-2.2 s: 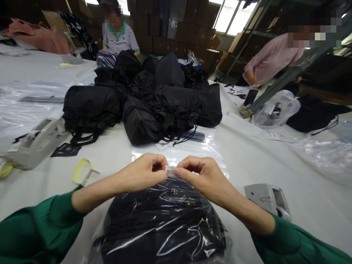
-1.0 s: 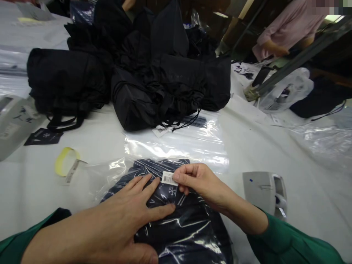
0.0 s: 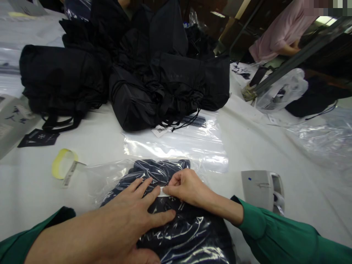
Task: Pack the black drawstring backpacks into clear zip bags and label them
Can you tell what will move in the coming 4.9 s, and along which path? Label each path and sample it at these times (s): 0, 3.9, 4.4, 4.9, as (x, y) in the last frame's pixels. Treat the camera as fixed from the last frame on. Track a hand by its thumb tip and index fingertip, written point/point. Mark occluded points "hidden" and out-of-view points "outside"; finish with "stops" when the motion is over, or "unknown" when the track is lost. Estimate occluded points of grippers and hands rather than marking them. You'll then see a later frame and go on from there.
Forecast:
black drawstring backpack: (176, 84) (186, 81) hidden outside
right hand: (166, 187)/(171, 192) (203, 84)/(200, 88) (321, 61)/(332, 49) outside

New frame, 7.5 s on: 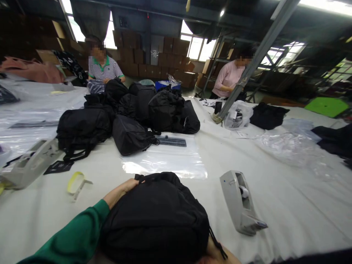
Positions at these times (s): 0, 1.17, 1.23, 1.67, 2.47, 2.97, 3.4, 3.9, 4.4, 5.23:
black drawstring backpack: (156, 219) (158, 218) (159, 218) (157, 219) (160, 202) (160, 189) stops
black drawstring backpack: (131, 135) (131, 135) (131, 135) (131, 135) (131, 135) (133, 131) (111, 130) stops
clear zip bag: hidden hidden hidden hidden (166, 151) (166, 151) (166, 151) (171, 152) (169, 149) (173, 147)
left hand: (151, 182)/(147, 186) (165, 183)/(161, 190) (164, 183)/(161, 189) (167, 182)/(165, 183) (156, 174)/(157, 176) (133, 141)/(138, 133) (98, 133)/(101, 136) (159, 161)/(159, 158) (161, 146)/(157, 149) unknown

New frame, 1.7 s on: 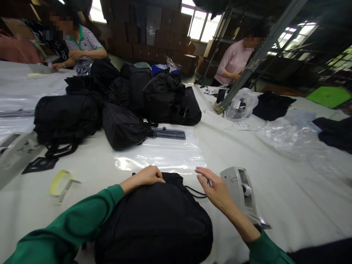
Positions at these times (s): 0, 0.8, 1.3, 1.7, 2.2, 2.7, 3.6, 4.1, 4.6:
black drawstring backpack: (154, 221) (158, 204) (157, 189) stops
black drawstring backpack: (124, 126) (124, 126) (126, 121) (99, 121) stops
clear zip bag: hidden (164, 148) (164, 148) (164, 148) (169, 149) (167, 146) (171, 144) (162, 151) (167, 143)
left hand: (165, 181)/(163, 182) (152, 174)/(154, 175) (127, 134)/(132, 125) (82, 126)/(88, 129) (156, 156)/(157, 153) (158, 140)/(154, 143) unknown
right hand: (199, 176)/(195, 173) (177, 172)/(175, 175) (176, 161)/(176, 160) (177, 162)/(176, 161) (179, 152)/(179, 156) (177, 148)/(175, 147) (194, 149)/(191, 153) (205, 152)/(205, 157) (202, 149)/(206, 153)

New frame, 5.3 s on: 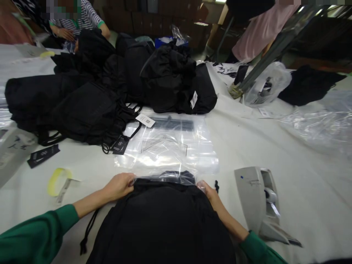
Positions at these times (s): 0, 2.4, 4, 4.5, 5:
black drawstring backpack: (164, 224) (164, 224) (164, 224) (165, 202) (165, 188)
clear zip bag: (165, 163) (162, 197) stops
left hand: (134, 182)/(131, 185) (100, 166)/(103, 154) (100, 147)/(105, 148) unknown
right hand: (195, 186)/(194, 189) (242, 203)/(234, 193) (218, 191)/(208, 187) unknown

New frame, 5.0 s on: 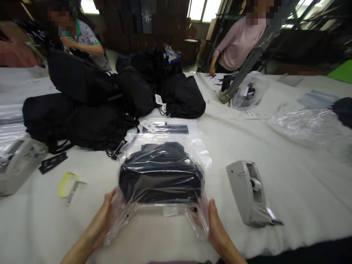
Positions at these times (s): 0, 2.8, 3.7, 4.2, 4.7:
black drawstring backpack: (161, 175) (168, 169) (164, 188) stops
clear zip bag: (161, 187) (159, 181) (160, 207) (162, 232) (166, 241)
left hand: (111, 198)/(118, 190) (162, 227)/(162, 220) (136, 222)/(143, 209) outside/(96, 246) (109, 237)/(107, 220)
right hand: (210, 206)/(199, 193) (169, 189)/(168, 188) (203, 232)/(197, 221) outside/(209, 259) (217, 229)/(219, 201)

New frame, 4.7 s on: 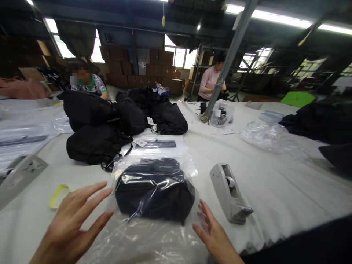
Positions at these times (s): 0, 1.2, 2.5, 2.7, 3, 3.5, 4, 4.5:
clear zip bag: (151, 211) (152, 203) (148, 205) (151, 203) (149, 211) (147, 223) (154, 230) (152, 236)
left hand: (106, 211)/(108, 189) (138, 257)/(148, 255) (110, 246)/(85, 206) (120, 258)/(90, 233) (117, 259)/(86, 237) outside outside outside
right hand: (196, 213)/(200, 196) outside/(145, 260) (165, 222)/(164, 196) (183, 239)/(180, 217) (195, 246)/(183, 240) outside/(223, 237) outside outside

